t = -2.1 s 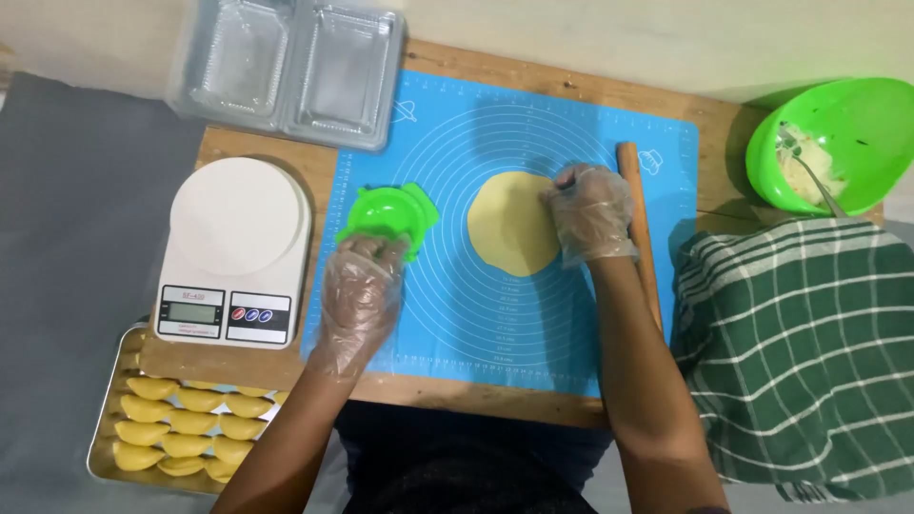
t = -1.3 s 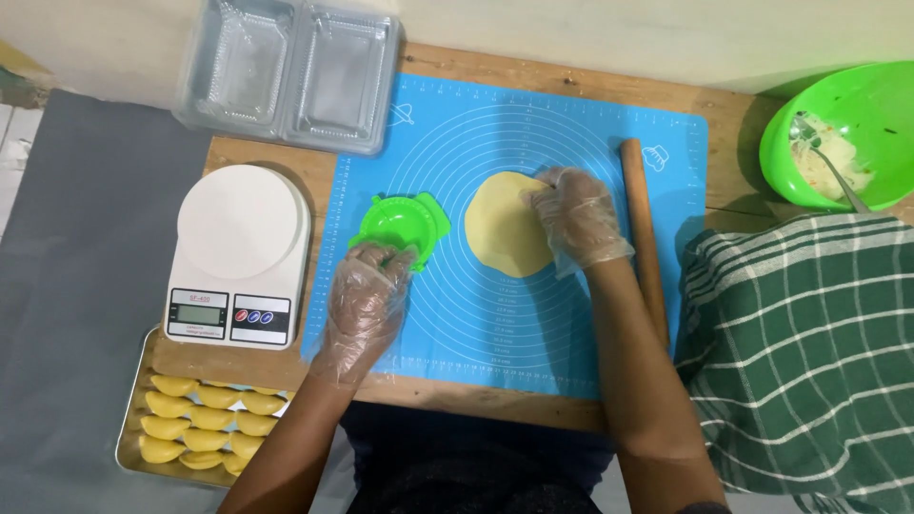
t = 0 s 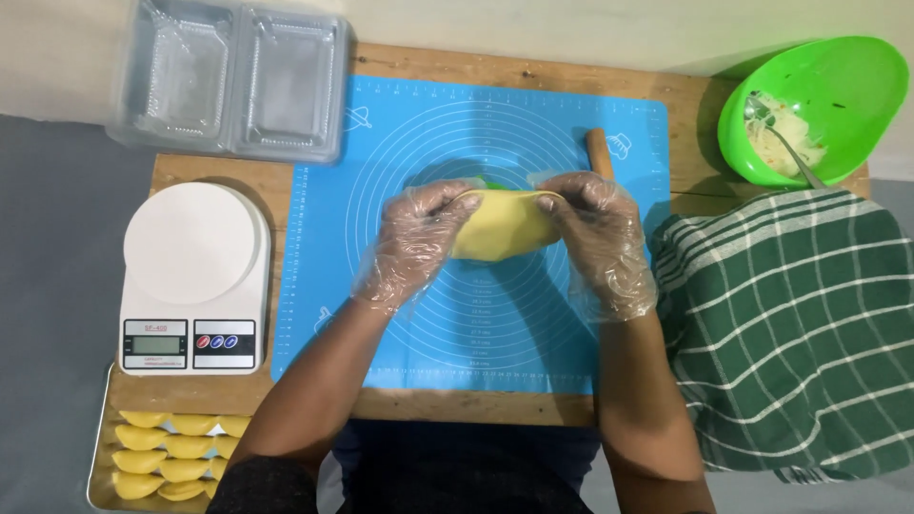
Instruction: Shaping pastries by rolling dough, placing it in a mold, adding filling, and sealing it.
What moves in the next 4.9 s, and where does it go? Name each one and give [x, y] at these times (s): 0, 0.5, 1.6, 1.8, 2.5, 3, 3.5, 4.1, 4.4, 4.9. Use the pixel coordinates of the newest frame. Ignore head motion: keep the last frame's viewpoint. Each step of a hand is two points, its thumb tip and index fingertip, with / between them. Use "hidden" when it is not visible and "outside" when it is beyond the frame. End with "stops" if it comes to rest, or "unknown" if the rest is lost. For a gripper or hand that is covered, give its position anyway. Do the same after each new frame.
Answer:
green plastic pastry mold: [493, 186] [493, 186] hidden hidden [488, 214] [489, 221] [492, 221] [491, 224] [490, 224] [500, 230]
left hand: [488, 184]/[483, 178] [477, 189]/[477, 188] [469, 167]/[462, 167] [467, 168]/[460, 167] [455, 195]/[450, 186] [453, 211]/[455, 197] [457, 215]/[457, 198] [458, 202]/[458, 194] [457, 201]/[459, 193] [446, 178]/[453, 173]
right hand: [533, 187]/[539, 179] [526, 183]/[530, 175] [515, 169]/[516, 166] [518, 169]/[520, 166] [551, 181]/[549, 190] [542, 185]/[533, 190] [536, 199]/[526, 190] [537, 199]/[523, 175] [532, 202]/[524, 173] [544, 198]/[532, 172]

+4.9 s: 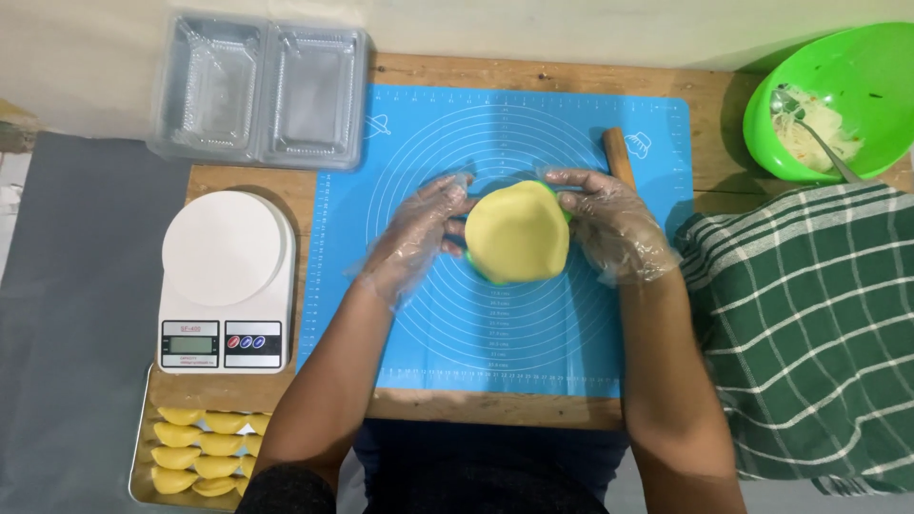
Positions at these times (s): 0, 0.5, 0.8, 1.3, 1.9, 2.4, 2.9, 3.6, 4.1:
green plastic pastry mold: [516, 233] [494, 227] [464, 184] [468, 183] [457, 188] [471, 188] [470, 192] [467, 193] [474, 194]
round yellow dough sheet: [517, 231] [495, 225] [466, 182] [470, 183] [461, 188] [477, 185] [472, 188] stops
left hand: [461, 182]/[469, 178] [481, 192]/[491, 189] [445, 168]/[455, 160] [442, 188]/[445, 179] [415, 149]/[440, 140] [425, 152]/[470, 141] [401, 165]/[452, 161] [412, 158]/[446, 149] [417, 164]/[448, 146]
right hand: [560, 201]/[548, 175] [547, 177]/[542, 160] [476, 237]/[476, 214] [451, 246]/[458, 208] [461, 236]/[465, 219] [455, 231]/[472, 211] [446, 242]/[458, 210] [441, 250]/[462, 218] [446, 251]/[472, 210]

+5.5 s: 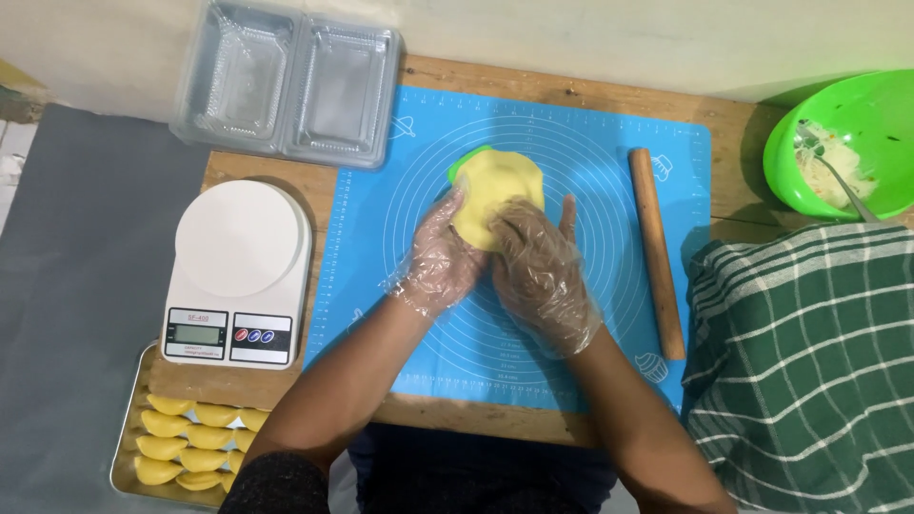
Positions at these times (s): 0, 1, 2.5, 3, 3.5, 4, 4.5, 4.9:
left hand: [470, 176]/[486, 167] [448, 163]/[507, 165] [459, 166]/[495, 167] [478, 175]/[496, 177] [460, 167]/[497, 168] [456, 157]/[496, 157] [434, 159]/[483, 161] [441, 174]/[474, 173]
right hand: [491, 242]/[493, 224] [479, 242]/[502, 227] [469, 262]/[491, 221] [471, 256]/[492, 218] [479, 247]/[492, 230] [470, 249]/[487, 227] [472, 249]/[491, 226] [484, 245]/[490, 226]

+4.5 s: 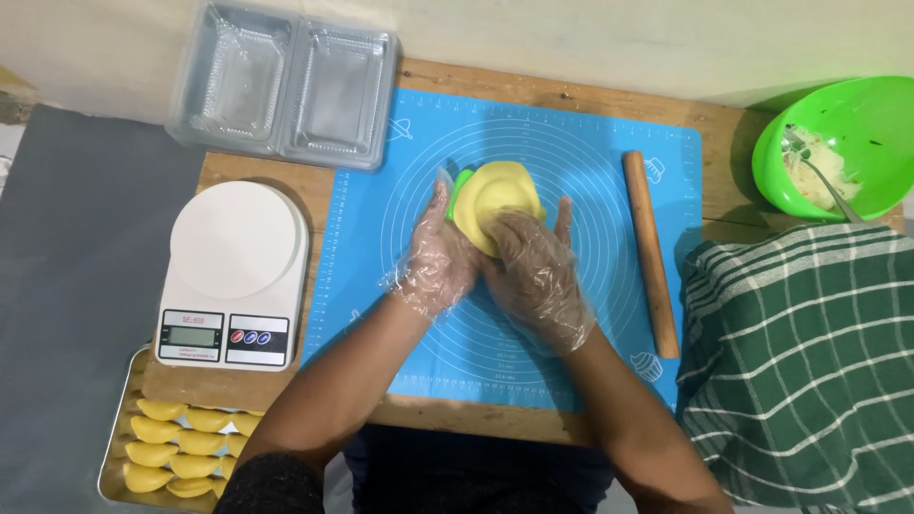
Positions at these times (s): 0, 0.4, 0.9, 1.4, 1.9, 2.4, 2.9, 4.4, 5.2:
left hand: [432, 160]/[481, 163] [439, 176]/[472, 174] [470, 191]/[498, 175] [448, 162]/[493, 168] [460, 170]/[484, 182] [466, 167]/[487, 178] [429, 164]/[457, 165] [451, 165]/[470, 160] [450, 189]/[452, 153]
right hand: [470, 250]/[489, 227] [482, 246]/[488, 227] [464, 256]/[488, 220] [474, 249]/[497, 221] [478, 253]/[488, 223] [474, 254]/[485, 215] [471, 247]/[469, 225] [488, 247]/[482, 244] [493, 240]/[483, 241]

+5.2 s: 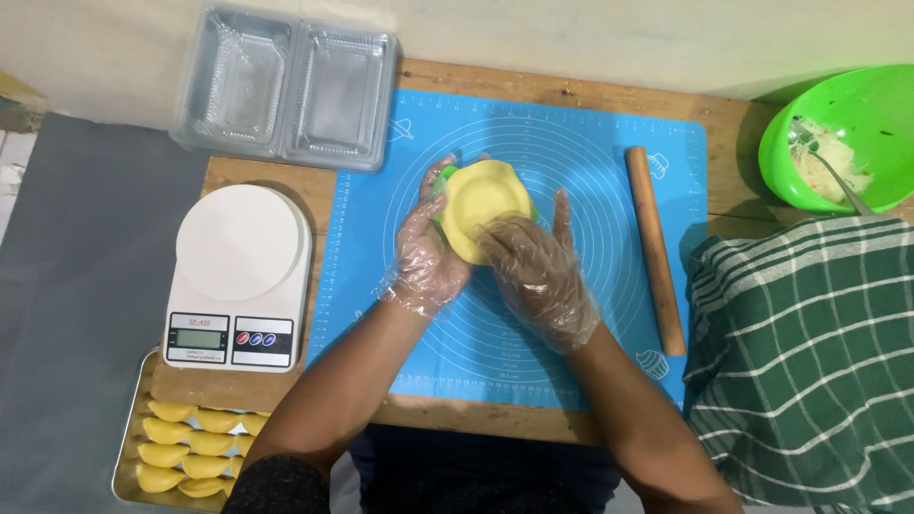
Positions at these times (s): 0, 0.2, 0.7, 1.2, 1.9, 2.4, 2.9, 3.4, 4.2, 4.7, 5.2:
green plastic pastry mold: [484, 211] [482, 211] [483, 206] [491, 208] [502, 202] [506, 207] [506, 207] [500, 204] [478, 191] [484, 195] [495, 195]
round yellow dough sheet: [486, 210] [484, 210] [486, 205] [493, 205] [503, 199] [507, 205] [507, 204] [501, 201] [480, 190] [486, 194] [495, 195]
metal spoon: [830, 168] [830, 168] [830, 168] [830, 168] [830, 168] [830, 168] [830, 168] [830, 168] [830, 168] [830, 168] [843, 143]
left hand: [449, 188]/[450, 153] [444, 184]/[451, 148] [431, 173]/[447, 161] [433, 165]/[462, 169] [448, 174]/[475, 159] [470, 164]/[503, 176] [471, 180]/[500, 185] [453, 177]/[484, 172] [446, 184]/[468, 171] [453, 179]/[475, 161] [468, 176]/[487, 155]
right hand: [494, 239]/[483, 239] [489, 237]/[471, 233] [492, 234]/[481, 232] [491, 237]/[482, 235] [481, 256]/[494, 231] [464, 262]/[493, 234] [466, 260]/[488, 233] [468, 260]/[487, 230] [483, 244]/[484, 221] [808, 244]/[834, 207] [861, 165]/[856, 179]

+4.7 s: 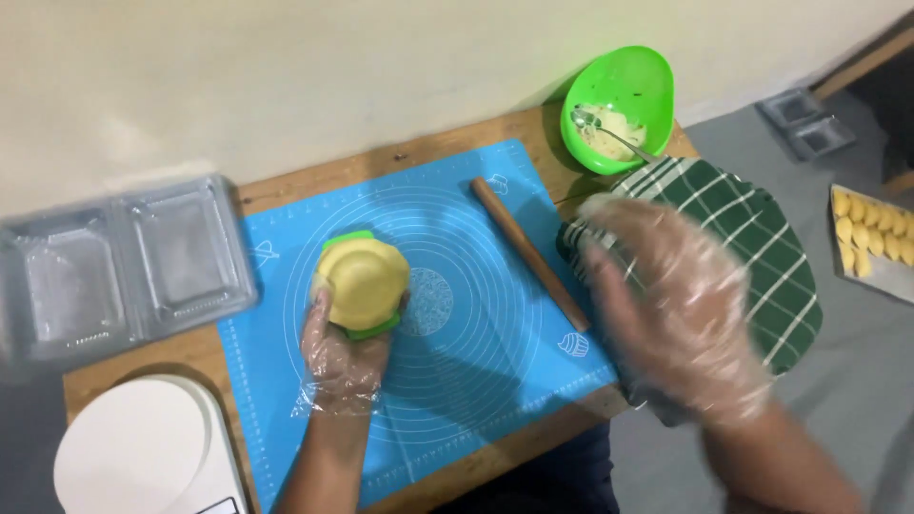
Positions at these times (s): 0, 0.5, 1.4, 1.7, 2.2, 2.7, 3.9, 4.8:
green plastic pastry mold: [361, 284] [372, 279] [375, 272] [376, 270] [374, 275] [350, 267] [459, 208] [513, 177]
round yellow dough sheet: [363, 283] [372, 279] [375, 272] [376, 270] [374, 275] [350, 267] [459, 204] [515, 172]
metal spoon: [614, 136] [613, 118] [623, 105] [677, 94] [672, 98] [690, 90] [684, 90] [752, 31]
left hand: [325, 286]/[341, 257] [337, 277]/[349, 247] [344, 268]/[350, 241] [346, 268]/[352, 234] [341, 271]/[350, 242] [316, 270]/[311, 237] [432, 186]/[435, 175] [483, 153]/[503, 140]
right hand: [593, 237]/[593, 206] [633, 128]/[638, 138] [648, 126]/[654, 128] [679, 102]/[674, 109] [631, 87]/[649, 127] [618, 87]/[665, 108] [614, 90]/[649, 102] [670, 20]/[723, 49]

